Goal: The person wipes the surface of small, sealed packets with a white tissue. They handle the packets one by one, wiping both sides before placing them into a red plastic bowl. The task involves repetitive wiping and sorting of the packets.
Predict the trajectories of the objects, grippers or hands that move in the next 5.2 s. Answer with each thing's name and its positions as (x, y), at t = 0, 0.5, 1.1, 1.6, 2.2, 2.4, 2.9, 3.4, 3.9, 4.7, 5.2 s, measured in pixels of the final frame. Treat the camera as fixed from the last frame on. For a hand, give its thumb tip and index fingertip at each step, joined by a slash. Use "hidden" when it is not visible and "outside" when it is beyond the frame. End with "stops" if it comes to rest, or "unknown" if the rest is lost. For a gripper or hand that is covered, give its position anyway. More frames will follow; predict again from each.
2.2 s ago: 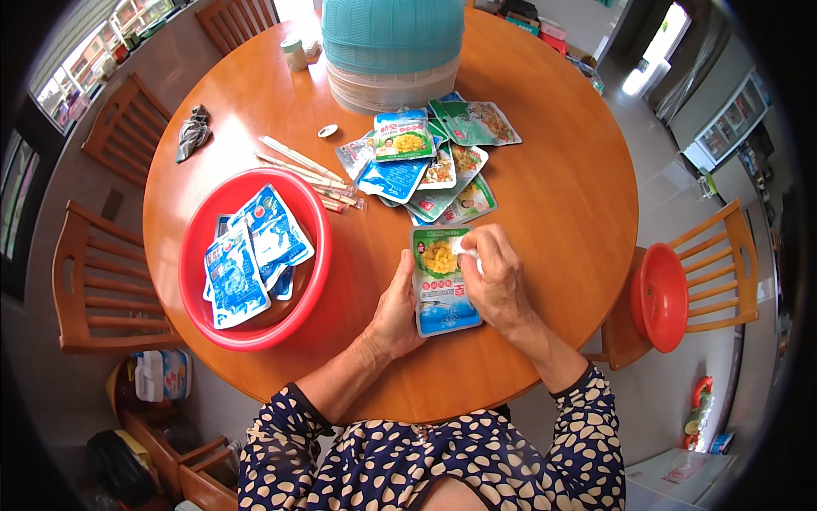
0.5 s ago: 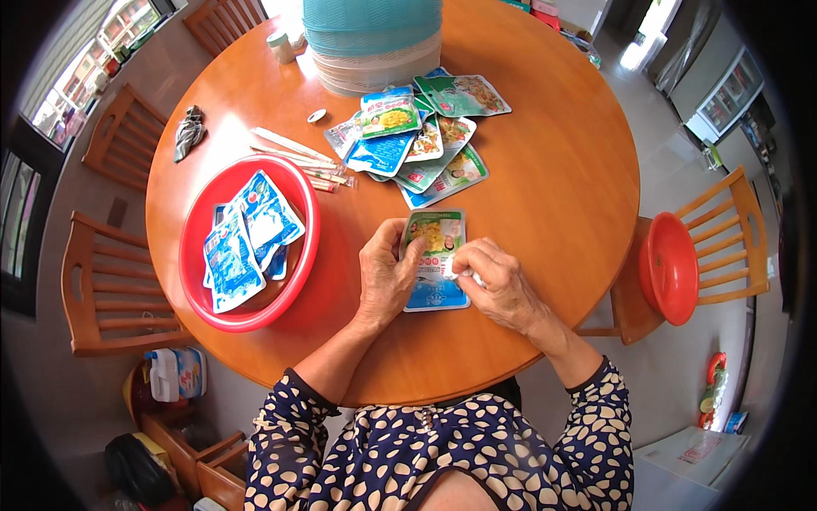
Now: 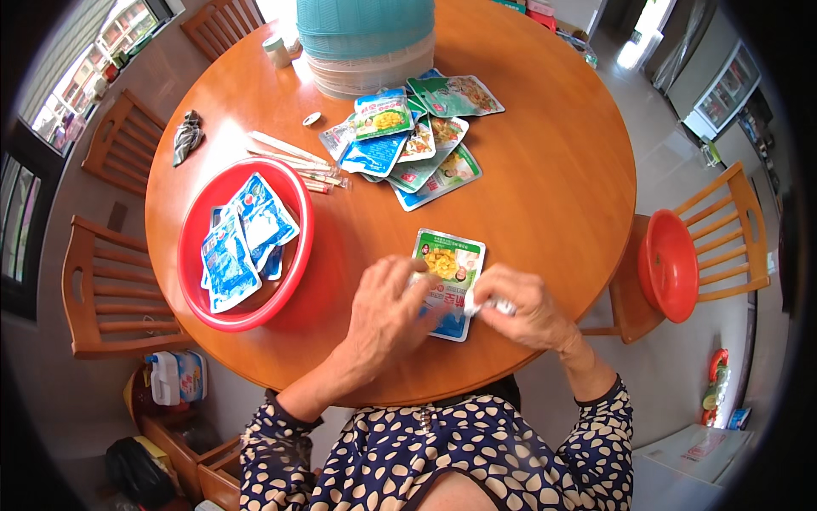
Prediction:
crumpled white tissue: (483, 304) (464, 233) (476, 241) (474, 297) (497, 260) (416, 284) (456, 233) (445, 243) (454, 273) (439, 329) (381, 277)
green and blue sealed packet: (443, 284) (445, 291) (442, 297) (450, 325) (425, 280) (426, 278) (432, 280) (433, 280) (431, 283) (438, 286) (430, 270)
left hand: (436, 309)/(436, 276) (453, 376)/(458, 326) (450, 381)/(456, 329) (443, 400)/(455, 351) (387, 281)/(389, 281) (404, 282)/(387, 273) (408, 283)/(389, 271) (407, 283)/(388, 268) (407, 283)/(386, 266) (408, 282)/(395, 269) (367, 257)/(397, 263)
right hand: (481, 307)/(478, 301) (464, 240)/(462, 234) (474, 246)/(475, 240) (478, 299)/(479, 291) (497, 266)/(497, 253) (427, 288)/(426, 280) (456, 237)/(458, 232) (446, 243)/(449, 237) (462, 274)/(459, 269) (449, 324)/(440, 323) (401, 286)/(387, 283)

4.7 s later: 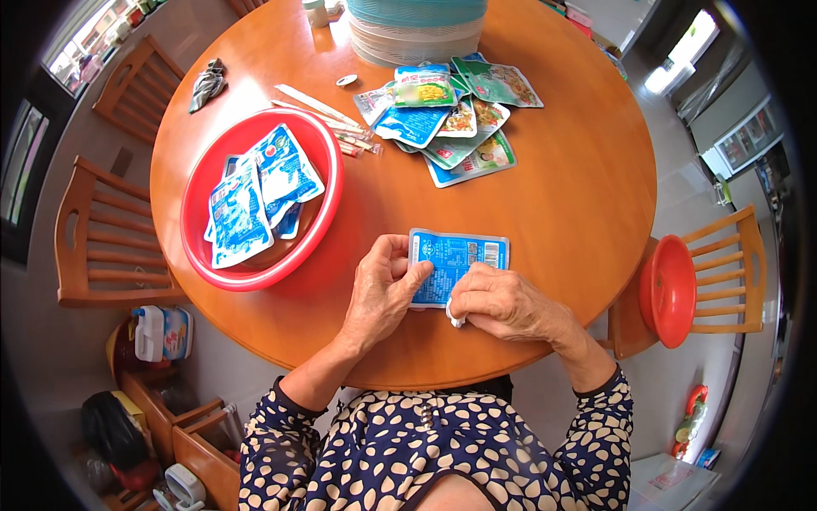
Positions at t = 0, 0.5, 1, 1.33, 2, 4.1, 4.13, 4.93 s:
crumpled white tissue: (454, 314) (403, 251) (417, 242) (463, 223) (464, 212) (423, 244) (433, 241) (483, 281)
green and blue sealed packet: (458, 270) (454, 251) (454, 256) (447, 259) (444, 259) (448, 257) (450, 257) (289, 184)
left hand: (429, 261)/(415, 245) (391, 229)/(419, 240) (408, 244)/(413, 248) (407, 247)/(410, 249) (403, 246)/(407, 249) (416, 253)/(413, 248) (417, 252)/(414, 247) (268, 238)/(250, 229)
right hand: (465, 310)/(457, 308) (421, 264)/(409, 258) (431, 254)/(430, 247) (474, 229)/(473, 223) (463, 216)/(464, 209) (451, 248)/(441, 239) (454, 247)/(444, 239) (489, 283)/(485, 280)

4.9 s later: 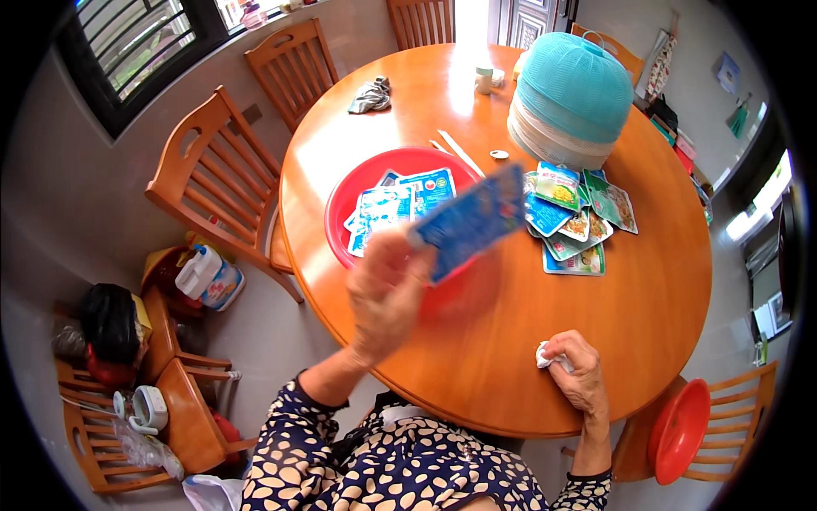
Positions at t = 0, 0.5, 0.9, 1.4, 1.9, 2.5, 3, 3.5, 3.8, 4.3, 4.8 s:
crumpled white tissue: (548, 356) (550, 357) (549, 357) (538, 356) (536, 355) (590, 337) (562, 315) (529, 350) (547, 318) (538, 355) (522, 323)
green and blue sealed packet: (468, 222) (379, 198) (390, 205) (386, 197) stops
green and blue sealed packet: (546, 213) (546, 213) (546, 213) (546, 213) (539, 210) (537, 331) (536, 336) (535, 336) (532, 333) (540, 347) (539, 350)
left hand: (429, 252)/(419, 238) (354, 209)/(338, 184) (395, 232)/(386, 205) (480, 240)/(488, 212) (519, 243)/(525, 232) (487, 366)/(500, 352) (487, 374)/(494, 365) (486, 375)/(492, 366) (488, 372)/(494, 365) stops
right hand: (551, 360)/(551, 356) (554, 362)/(551, 357) (553, 364)/(551, 358) (543, 364)/(541, 358) (540, 363)/(540, 357) (574, 354)/(581, 345) (563, 326)/(563, 319) (533, 358)/(534, 351) (549, 324)/(549, 318) (544, 360)/(544, 354) (532, 329)/(530, 322)

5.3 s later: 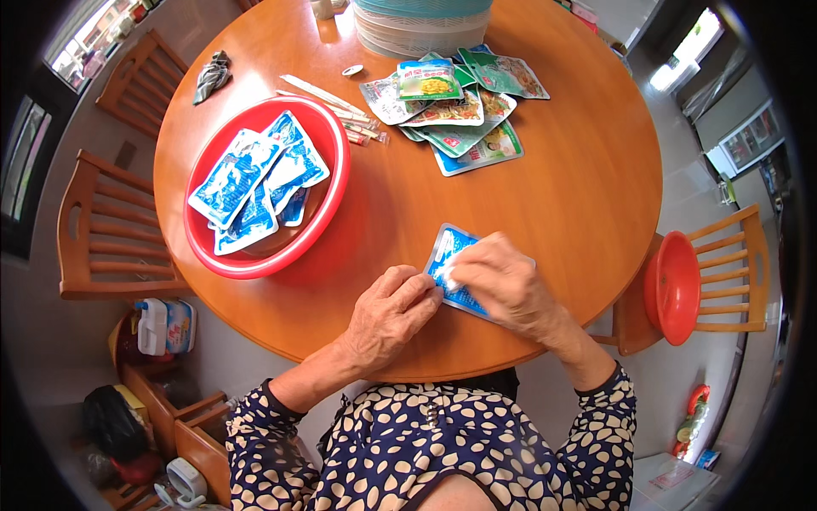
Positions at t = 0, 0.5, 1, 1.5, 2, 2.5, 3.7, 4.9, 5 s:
crumpled white tissue: (449, 275) (432, 247) (443, 232) (462, 279) (461, 280) (502, 270) (432, 242) (429, 244) (434, 237)
green and blue sealed packet: (470, 275) (480, 267) (480, 271) (481, 266) (483, 266) (473, 277) (458, 292) (430, 258) (430, 258)
left hand: (424, 311)/(437, 292) (428, 315)/(442, 294) (435, 309)/(446, 293) (427, 304)/(442, 286) (425, 302)/(436, 292) (417, 284)/(430, 267) (475, 380)/(472, 321) (407, 255)/(407, 234) (407, 258)/(410, 236)
right hand: (468, 282)/(459, 273) (445, 270)/(436, 260) (461, 239)/(450, 226) (469, 302)/(462, 294) (471, 298)/(463, 291) (509, 282)/(507, 273) (448, 239)/(444, 234) (443, 248)/(429, 233) (454, 245)/(441, 230)

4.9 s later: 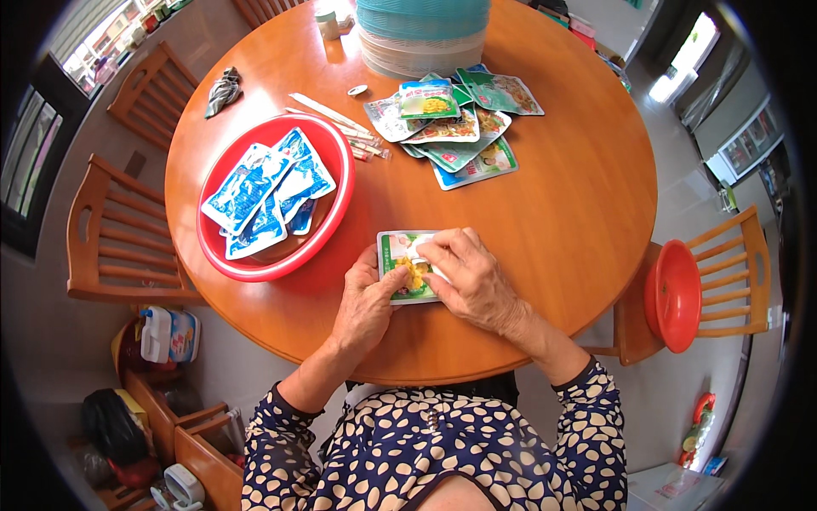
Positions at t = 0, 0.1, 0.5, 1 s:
crumpled white tissue: (428, 253) (432, 247) (427, 250) (396, 233)
left hand: (407, 264)/(407, 245) (407, 267)/(410, 247) (397, 260)/(415, 247) (381, 249)/(410, 243)
right hand: (441, 257)/(427, 242) (451, 254)/(438, 240) (447, 256)/(434, 240) (408, 246)/(392, 233)

